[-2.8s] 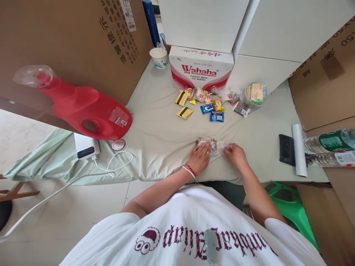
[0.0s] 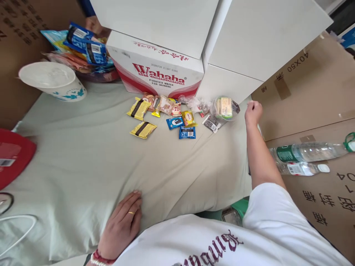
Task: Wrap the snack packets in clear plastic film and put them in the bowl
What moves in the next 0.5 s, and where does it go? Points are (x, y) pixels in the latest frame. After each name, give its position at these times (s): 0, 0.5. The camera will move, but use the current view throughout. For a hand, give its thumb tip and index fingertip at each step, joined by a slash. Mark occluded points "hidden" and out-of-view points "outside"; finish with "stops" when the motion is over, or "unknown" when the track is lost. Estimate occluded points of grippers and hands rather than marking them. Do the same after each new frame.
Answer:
left hand: (138, 210)/(147, 200) (133, 212)/(141, 206)
right hand: (249, 105)/(243, 107) (226, 123)/(229, 116)

